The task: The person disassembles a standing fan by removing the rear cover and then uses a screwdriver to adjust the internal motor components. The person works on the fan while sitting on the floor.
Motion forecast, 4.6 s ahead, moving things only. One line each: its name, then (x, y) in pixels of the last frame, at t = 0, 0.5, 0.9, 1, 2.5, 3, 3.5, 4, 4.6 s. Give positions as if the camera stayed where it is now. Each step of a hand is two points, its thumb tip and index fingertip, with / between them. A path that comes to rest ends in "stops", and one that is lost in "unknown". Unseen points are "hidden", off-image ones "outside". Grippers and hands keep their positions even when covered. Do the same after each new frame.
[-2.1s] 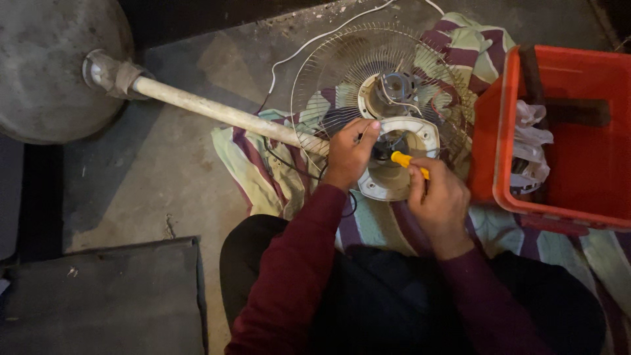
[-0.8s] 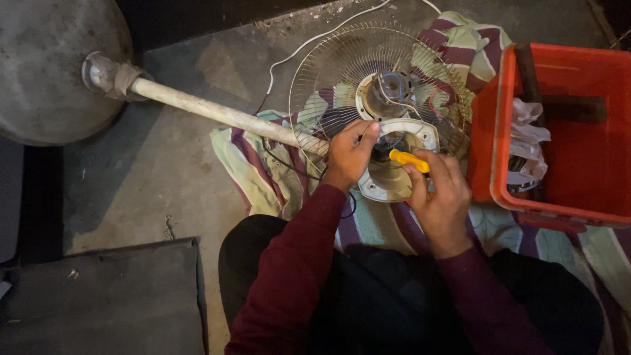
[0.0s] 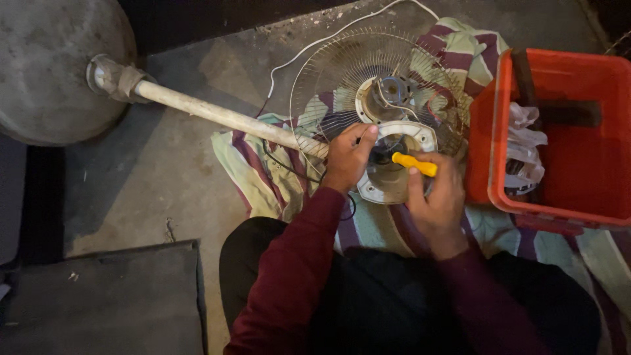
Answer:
yellow-handled screwdriver: (404, 161) (413, 166) (408, 166) (407, 167) (403, 169) (396, 170) (397, 169) (400, 166) (402, 167)
right hand: (413, 167)/(422, 152) (427, 170)/(436, 158) (422, 172)/(430, 160) (420, 172)/(428, 161) (406, 166)/(427, 169) (395, 177)/(408, 165) (400, 176)/(407, 163) (409, 178)/(413, 156) (410, 166)/(422, 163)

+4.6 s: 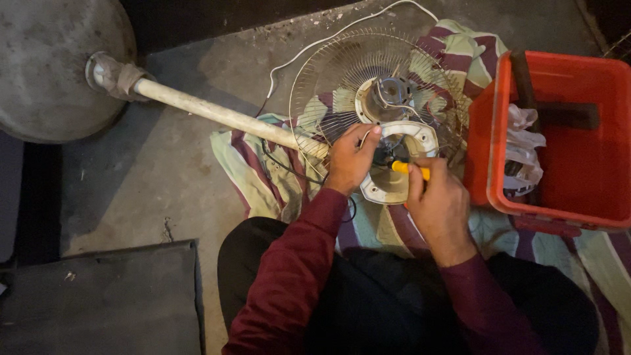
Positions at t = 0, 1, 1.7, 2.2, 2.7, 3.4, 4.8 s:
yellow-handled screwdriver: (402, 168) (404, 170) (393, 171) (400, 164) (395, 169) (400, 162) (414, 158)
left hand: (377, 130)/(377, 128) (381, 131)/(380, 130) (379, 131)/(379, 129) (377, 131)/(377, 128) (376, 130)/(376, 128) (376, 130)/(377, 112) (374, 127)/(377, 114)
right hand: (411, 167)/(423, 164) (418, 169)/(427, 169) (392, 180)/(401, 164) (414, 167)/(420, 149) (406, 175)/(416, 162) (414, 174)/(423, 162) (442, 163)/(457, 146)

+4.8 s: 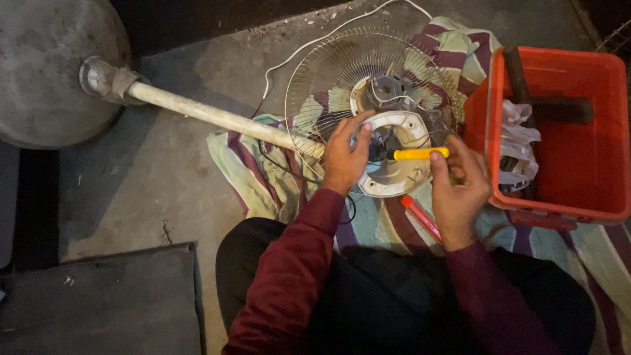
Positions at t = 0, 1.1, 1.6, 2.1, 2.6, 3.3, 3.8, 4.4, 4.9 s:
right hand: (436, 158)/(450, 141) (419, 162)/(427, 145) (417, 166)/(423, 150) (419, 165)/(429, 151) (418, 165)/(425, 153) (426, 169)/(427, 150) (421, 167)/(425, 149) (407, 164)/(414, 146) (416, 162)/(427, 140)

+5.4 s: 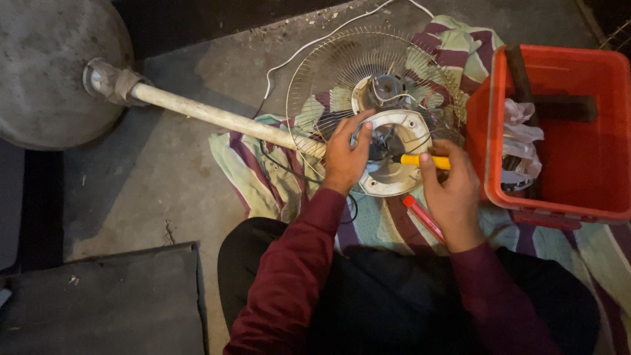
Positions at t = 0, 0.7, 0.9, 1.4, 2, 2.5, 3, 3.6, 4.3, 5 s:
right hand: (425, 157)/(437, 144) (418, 164)/(427, 153) (419, 165)/(431, 142) (415, 165)/(429, 147) (422, 160)/(434, 144) (420, 160)/(432, 143) (417, 161)/(429, 148) stops

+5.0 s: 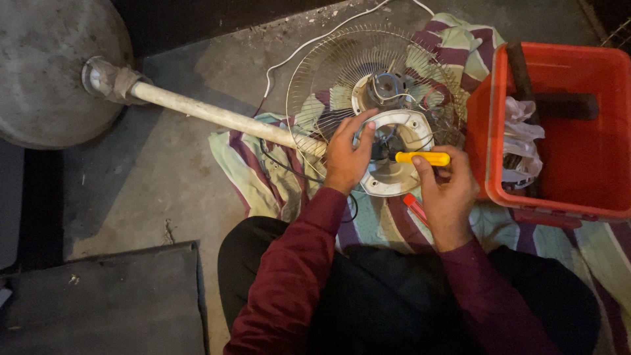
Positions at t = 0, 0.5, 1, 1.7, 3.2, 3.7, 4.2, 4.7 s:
yellow-handled screwdriver: (408, 158) (403, 157) (405, 161) (407, 165) (431, 157) (408, 164) (424, 172) (423, 167)
right hand: (418, 159)/(434, 148) (413, 162)/(422, 143) (415, 165)/(425, 143) (422, 157)/(432, 141) (448, 153)/(462, 148) (399, 166)/(397, 154) (380, 160)/(387, 161) (376, 157)/(383, 156)

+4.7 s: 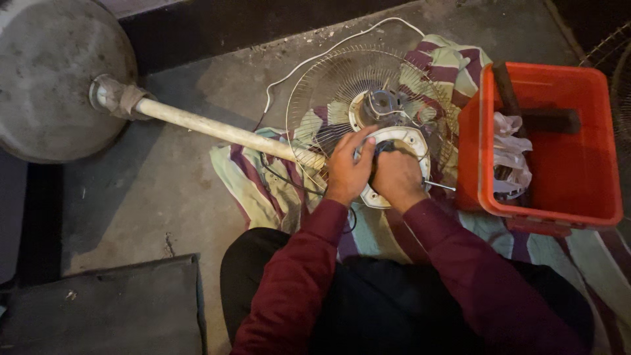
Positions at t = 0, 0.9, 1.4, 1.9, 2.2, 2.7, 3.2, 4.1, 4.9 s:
yellow-handled screwdriver: (420, 180) (401, 226) (395, 224) (436, 223) (444, 166) (409, 170) (408, 171) (415, 168) (410, 170)
right hand: (375, 171)/(382, 170) (389, 240)/(388, 235) (386, 231)/(390, 224) (422, 212)/(419, 209) (457, 146)/(442, 158) (413, 164)/(411, 162) (412, 166)/(410, 165) (422, 163)/(417, 165) (417, 165)/(414, 166)

